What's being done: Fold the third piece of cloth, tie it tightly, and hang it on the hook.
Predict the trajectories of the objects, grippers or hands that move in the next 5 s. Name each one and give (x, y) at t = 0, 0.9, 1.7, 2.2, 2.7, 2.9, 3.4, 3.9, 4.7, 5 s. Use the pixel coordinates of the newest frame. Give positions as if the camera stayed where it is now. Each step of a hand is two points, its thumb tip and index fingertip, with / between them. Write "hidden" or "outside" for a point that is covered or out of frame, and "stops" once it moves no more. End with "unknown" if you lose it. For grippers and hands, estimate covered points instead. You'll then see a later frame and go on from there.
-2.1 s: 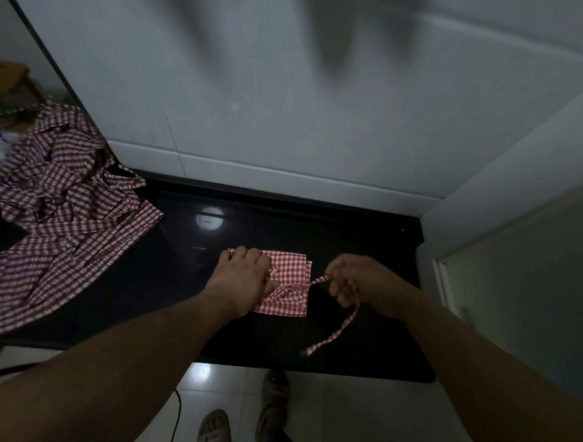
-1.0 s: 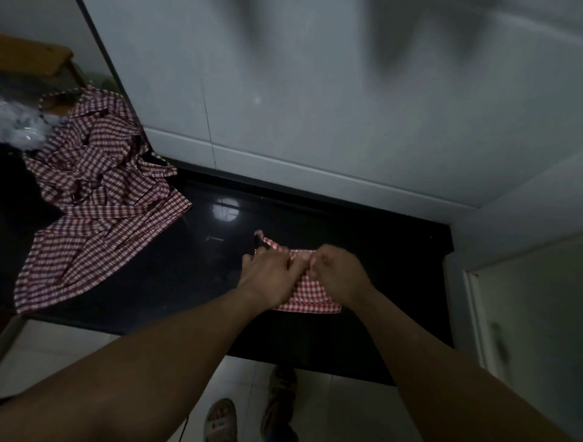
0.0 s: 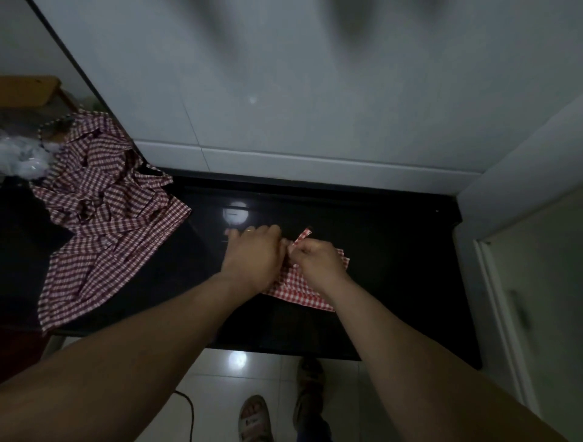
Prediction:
left hand: (284, 237)/(277, 245) (279, 264)/(276, 265) (283, 236)/(273, 256) (292, 269)/(276, 277) (285, 262)/(272, 279) (273, 208)/(274, 226) (296, 204)/(287, 220) (282, 268)/(287, 266) (287, 267)/(280, 275) (286, 268)/(282, 270)
right hand: (291, 251)/(287, 260) (288, 258)/(286, 255) (296, 261)/(299, 259) (291, 255)/(294, 261) (296, 263)/(290, 261) (288, 266)/(282, 269) (291, 266)/(287, 265) stops

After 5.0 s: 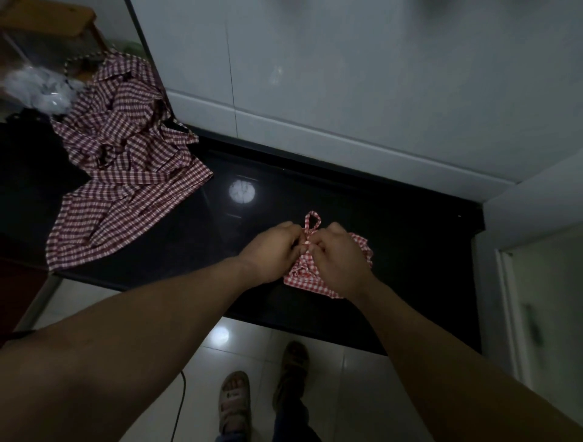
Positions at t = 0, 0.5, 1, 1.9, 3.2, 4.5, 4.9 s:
small red gingham cloth bundle: (323, 265) (325, 269) (331, 262) (330, 239) (341, 241) (379, 249) outside
left hand: (304, 248)/(300, 248) (303, 250)/(302, 250) (309, 251)/(303, 251) (303, 242)/(300, 242) (323, 251)/(326, 241) (381, 169)/(379, 177) outside
right hand: (314, 243)/(309, 247) (307, 248)/(313, 249) (322, 246)/(325, 248) (334, 256)/(337, 262) (354, 233)/(355, 233) (375, 196)/(392, 174) outside

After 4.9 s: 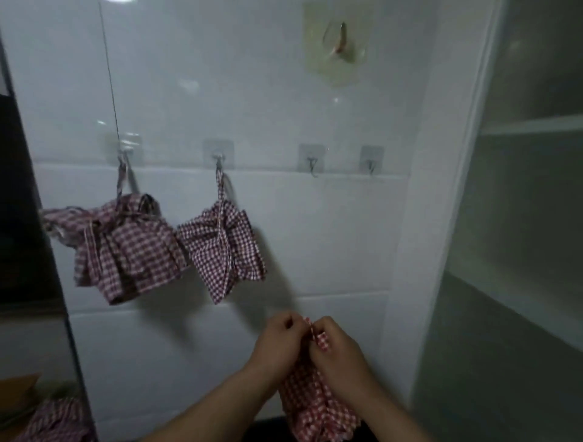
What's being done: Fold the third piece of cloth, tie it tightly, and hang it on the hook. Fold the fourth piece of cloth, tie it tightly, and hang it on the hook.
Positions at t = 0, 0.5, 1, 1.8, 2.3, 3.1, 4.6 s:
small red gingham cloth bundle: (314, 392) (346, 269) (333, 218) (325, 229) (315, 227) (314, 224) hidden
dark red plaid apron with pocket: (53, 424) (53, 424) (53, 424) (53, 424) (53, 424) (53, 424) outside
left hand: (307, 323)/(305, 334) (322, 213)/(323, 221) (308, 162)/(307, 173) (306, 205)/(278, 193) (304, 233)/(279, 222) (292, 237)/(286, 228) outside
right hand: (309, 342)/(311, 342) (326, 220)/(328, 226) (322, 169)/(324, 179) (319, 211)/(324, 212) (317, 222)/(324, 225) (320, 244)/(323, 239) outside

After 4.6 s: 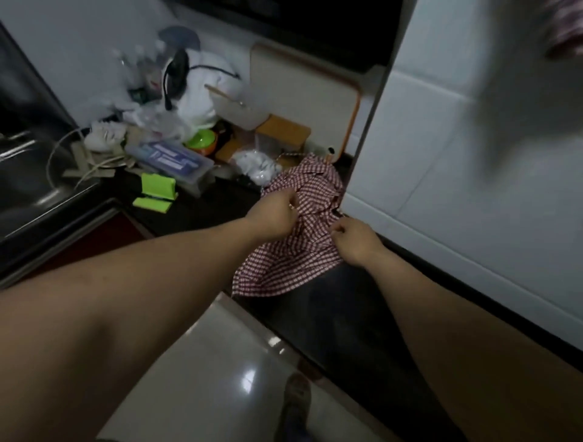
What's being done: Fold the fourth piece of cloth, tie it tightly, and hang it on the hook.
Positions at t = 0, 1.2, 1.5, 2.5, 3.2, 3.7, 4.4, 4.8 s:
dark red plaid apron with pocket: (299, 228) (273, 220) (261, 211) (271, 250) (384, 347) (374, 293) (382, 290) (491, 289)
left hand: (295, 209)/(296, 208) (255, 186)/(255, 190) (276, 182)/(280, 163) (316, 269)/(338, 215) (328, 139)/(325, 146) (337, 95)/(320, 49) (500, 156)/(525, 99) (386, 144)/(372, 156)
right hand: (335, 233)/(329, 239) (316, 234)/(319, 224) (292, 196)/(293, 190) (343, 210)/(337, 220) (437, 291)/(441, 293) (534, 213)/(534, 239) outside outside

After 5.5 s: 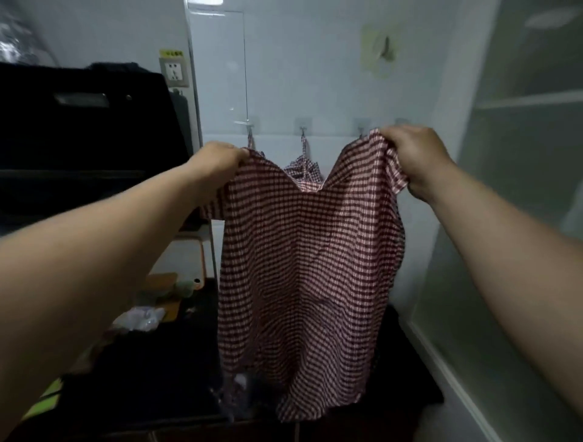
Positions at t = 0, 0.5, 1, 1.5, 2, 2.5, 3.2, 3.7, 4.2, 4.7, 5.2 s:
dark red plaid apron with pocket: (305, 278) (308, 362) (321, 395) (316, 401) (307, 410) (290, 377) (256, 369) (257, 386) (256, 372) (280, 359) (287, 346)
left hand: (247, 155)/(253, 168) (232, 228)/(231, 240) (323, 274)/(332, 284) (307, 276)/(307, 272) (328, 317)/(339, 289) (265, 280)/(276, 284) (251, 279)/(260, 282) (229, 283)/(237, 287) (219, 277)/(224, 278) (222, 271)/(226, 269) (218, 250)/(231, 247)
right hand: (376, 137)/(372, 144) (412, 220)/(415, 236) (326, 277)/(324, 280) (309, 288)/(307, 291) (324, 285)/(320, 282) (353, 290)/(339, 281) (302, 372)/(299, 359) (292, 372)/(285, 375) (355, 308)/(357, 305) (365, 276)/(361, 262) (365, 247)/(362, 252)

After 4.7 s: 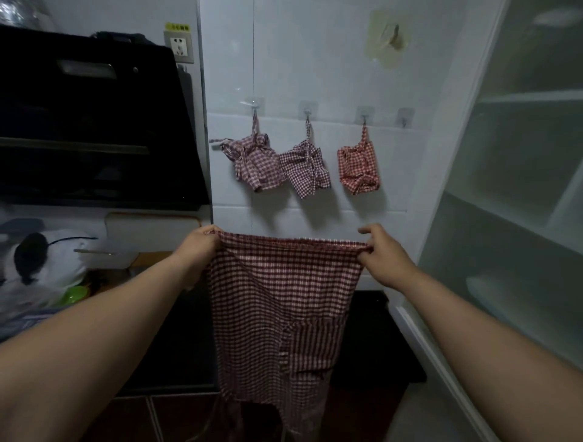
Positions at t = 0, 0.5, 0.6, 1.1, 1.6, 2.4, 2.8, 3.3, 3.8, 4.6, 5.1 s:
dark red plaid apron with pocket: (280, 328) (286, 317) (281, 313) (279, 314) (288, 291) (283, 325) (300, 327) (287, 336) stops
left hand: (225, 247)/(229, 245) (221, 227)/(234, 224) (226, 219)/(236, 220) (287, 239)/(283, 239) (260, 257)/(251, 263) (260, 278)/(259, 281) (266, 289)/(272, 284) (284, 318)/(282, 306) (289, 349)/(283, 329) (226, 347)/(221, 332) (245, 322)/(242, 313)
right hand: (361, 258)/(358, 245) (363, 230)/(359, 236) (352, 235)/(352, 238) (293, 231)/(298, 237) (354, 221)/(351, 223) (370, 278)/(369, 284) (359, 283)/(365, 284) (324, 322)/(328, 314) (349, 347)/(350, 341) (269, 334)/(269, 326) (277, 322)/(277, 314)

